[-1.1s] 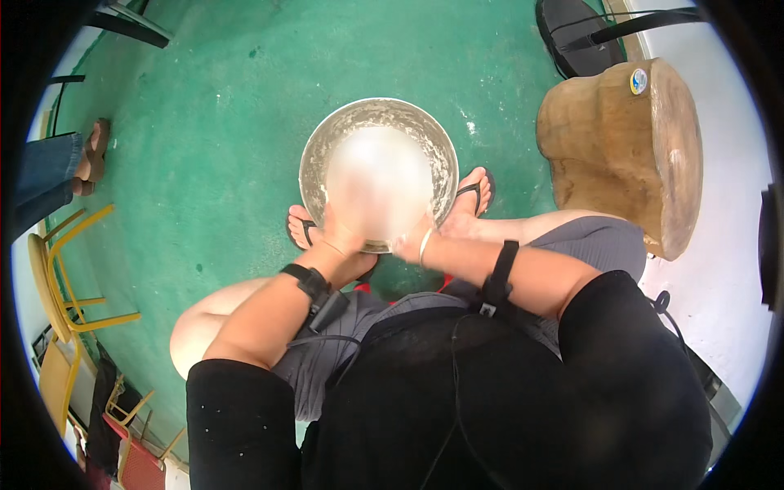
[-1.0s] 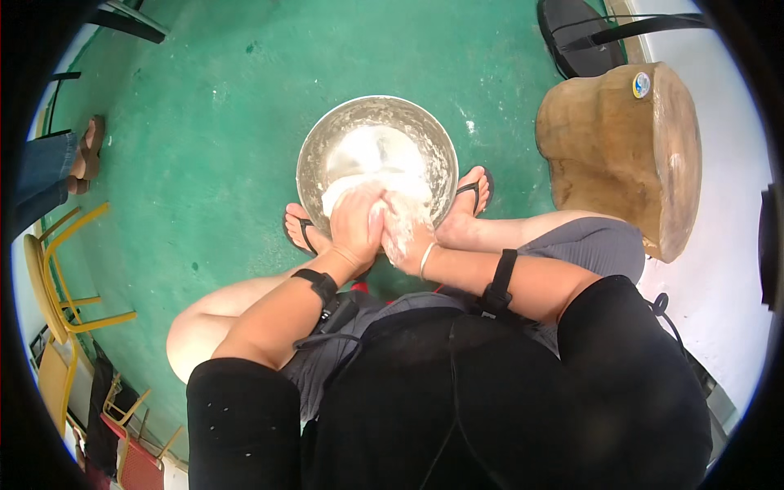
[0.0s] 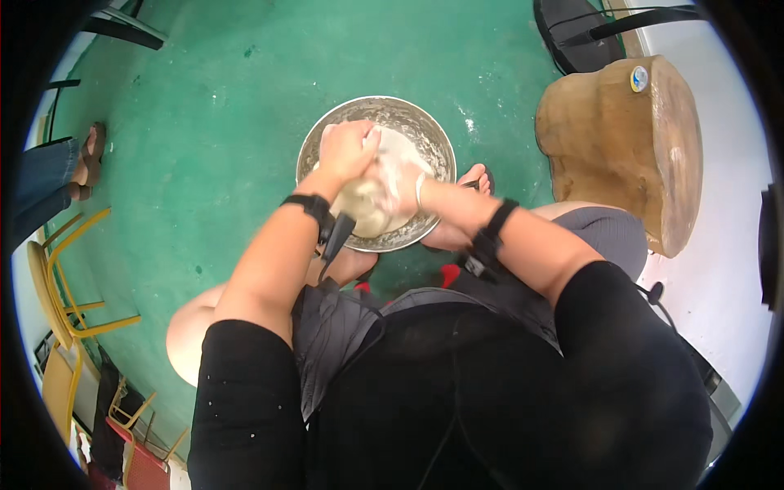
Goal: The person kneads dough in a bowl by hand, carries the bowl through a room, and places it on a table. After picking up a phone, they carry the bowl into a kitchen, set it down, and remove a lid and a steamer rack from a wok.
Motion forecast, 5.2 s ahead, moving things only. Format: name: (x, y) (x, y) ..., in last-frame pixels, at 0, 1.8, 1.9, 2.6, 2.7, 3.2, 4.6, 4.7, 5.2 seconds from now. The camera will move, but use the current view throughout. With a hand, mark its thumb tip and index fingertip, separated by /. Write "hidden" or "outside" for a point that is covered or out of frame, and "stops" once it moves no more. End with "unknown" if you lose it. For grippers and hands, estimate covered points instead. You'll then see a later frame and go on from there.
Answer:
white dough: (380, 180) (375, 188) (373, 189) (386, 211) (394, 209) (387, 194) (382, 203) (383, 199) (380, 164)
left hand: (381, 134)/(374, 134) (324, 126)/(318, 114) (319, 122)/(317, 110) (383, 182)/(385, 170) (399, 189)/(393, 175) (394, 192)/(383, 172) (396, 235)/(393, 194) (395, 226)/(392, 187) (390, 155)/(354, 114)
right hand: (368, 204)/(356, 179) (356, 167)/(366, 135) (346, 170)/(356, 134) (408, 244)/(393, 222) (398, 234)/(389, 197) (377, 231)/(362, 198) (391, 221)/(391, 192) (389, 212)/(389, 183) (353, 138)/(360, 125)

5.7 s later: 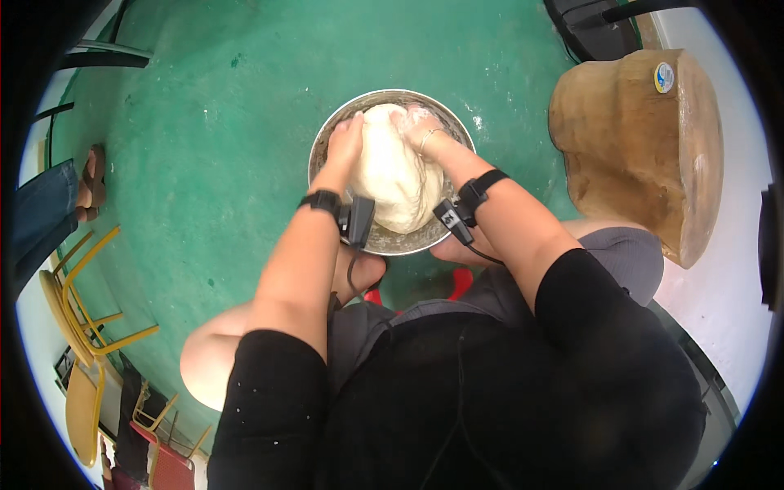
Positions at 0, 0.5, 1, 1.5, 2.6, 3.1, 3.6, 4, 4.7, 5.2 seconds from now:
white dough: (393, 170) (392, 202) (402, 209) (392, 176) (388, 207) (388, 185) (380, 181) (397, 210) (408, 192) (399, 162)
left hand: (360, 113)/(360, 124) (393, 154)/(384, 156) (427, 247)/(427, 209) (401, 161)/(397, 133) (408, 236)/(412, 194) (408, 184)/(410, 132) (340, 142)/(344, 123) (361, 165)/(361, 152) (416, 219)/(408, 183) (374, 153)/(359, 144)
right hand: (398, 107)/(410, 109) (400, 169)/(394, 165) (397, 257)/(377, 226) (376, 169)/(355, 145) (400, 215)/(403, 185) (395, 152)/(400, 139) (362, 181)/(353, 135) (420, 238)/(403, 213) (396, 229)/(380, 192) (338, 162)/(347, 144)

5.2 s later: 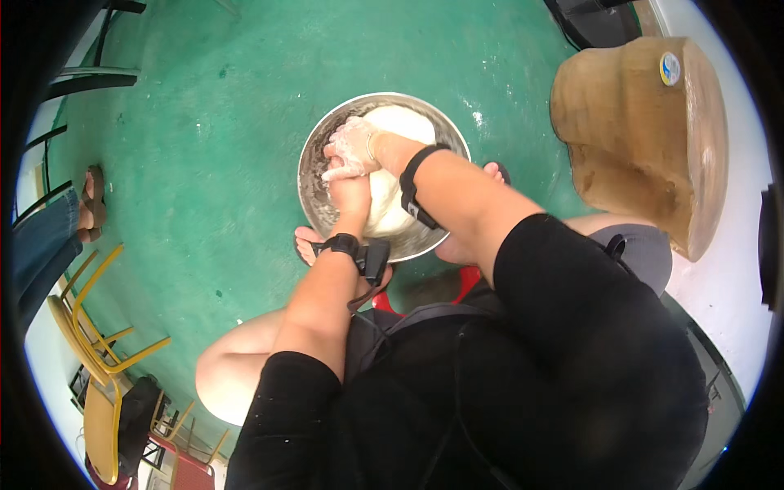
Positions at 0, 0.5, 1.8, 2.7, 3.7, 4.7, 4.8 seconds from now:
white dough: (390, 170) (398, 175) (387, 205) (387, 202) (383, 197) (374, 137) (370, 121)
steel mixing bowl: (385, 178) (385, 178) (385, 178) (385, 178) (385, 178) (373, 138) (368, 120)
left hand: (363, 164)/(347, 155) (361, 116)/(357, 113) (393, 208)/(392, 178) (381, 176)/(380, 168) (391, 185)/(382, 158) (338, 80)/(333, 92) (332, 67)/(326, 78)
right hand: (327, 178)/(334, 158) (375, 119)/(384, 116) (390, 217)/(385, 188) (411, 246)/(390, 218) (362, 193)/(345, 168) (351, 69)/(366, 71) (340, 58)/(356, 56)

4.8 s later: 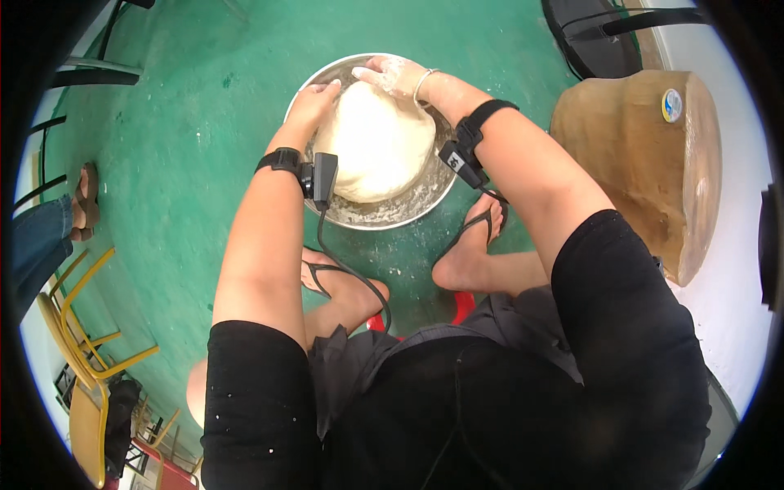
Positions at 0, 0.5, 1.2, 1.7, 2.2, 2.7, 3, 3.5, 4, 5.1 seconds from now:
white dough: (375, 142) (365, 131) (377, 191) (366, 156) (369, 133) (383, 160) (380, 165) (378, 195) (387, 206) (384, 218)
steel mixing bowl: (372, 141) (355, 131) (374, 156) (352, 134) (357, 130) (375, 166) (379, 202) stops
left hand: (340, 84)/(333, 94) (340, 58)/(338, 81) (398, 211)/(371, 152) (366, 168)/(362, 130) (349, 119)/(322, 104) (346, 136)/(326, 129) (335, 101)/(357, 118) (373, 193)/(361, 162) (391, 237)/(384, 199) (379, 211)/(362, 187)
right hand: (350, 75)/(364, 74) (409, 51)/(391, 79) (364, 138)/(371, 119) (355, 162)/(365, 126) (318, 114)/(323, 94) (376, 108)/(386, 101) (376, 92)/(382, 113) (396, 198)/(388, 170) (390, 222)/(388, 188) (372, 252)/(380, 209)

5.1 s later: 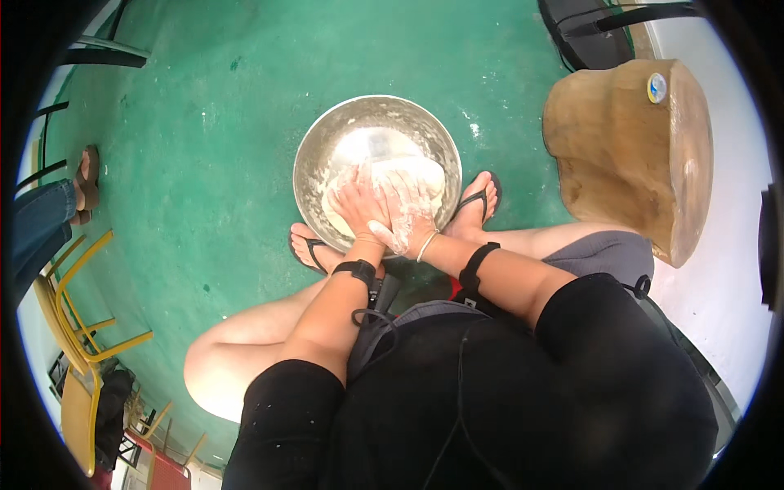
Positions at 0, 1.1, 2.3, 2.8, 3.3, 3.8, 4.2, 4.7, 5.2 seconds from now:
white dough: (383, 194) (373, 175) stops
left hand: (379, 187)/(364, 164) (411, 193)/(394, 160) (373, 172)/(346, 149) (372, 170)/(347, 143) (403, 163)/(381, 133) (405, 175)/(387, 138) (388, 162)/(381, 134) (372, 165)/(360, 132) (371, 162)/(360, 130)
right hand: (371, 226)/(380, 185) (388, 169)/(397, 129) (374, 184)/(368, 155) (375, 186)/(370, 153) (401, 170)/(406, 138) (398, 190)/(408, 151) (395, 184)/(404, 144) (380, 179)/(376, 139) (376, 173)/(373, 136)

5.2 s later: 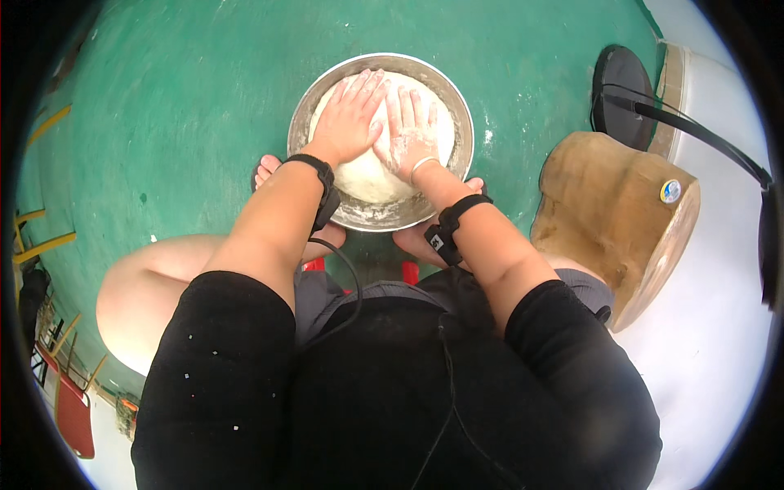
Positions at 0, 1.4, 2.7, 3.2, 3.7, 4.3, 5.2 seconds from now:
left hand: (379, 120)/(385, 83) (395, 141)/(392, 101) (387, 158)/(379, 111) (411, 154)/(413, 128) (412, 203)/(394, 193) (414, 194)/(407, 193) (438, 186)/(433, 165)
right hand: (378, 134)/(392, 95) (399, 139)/(408, 103) (368, 156)/(373, 113) (364, 153)/(368, 132) (321, 235)/(316, 215) (346, 173)/(345, 163) (376, 127)/(378, 117)

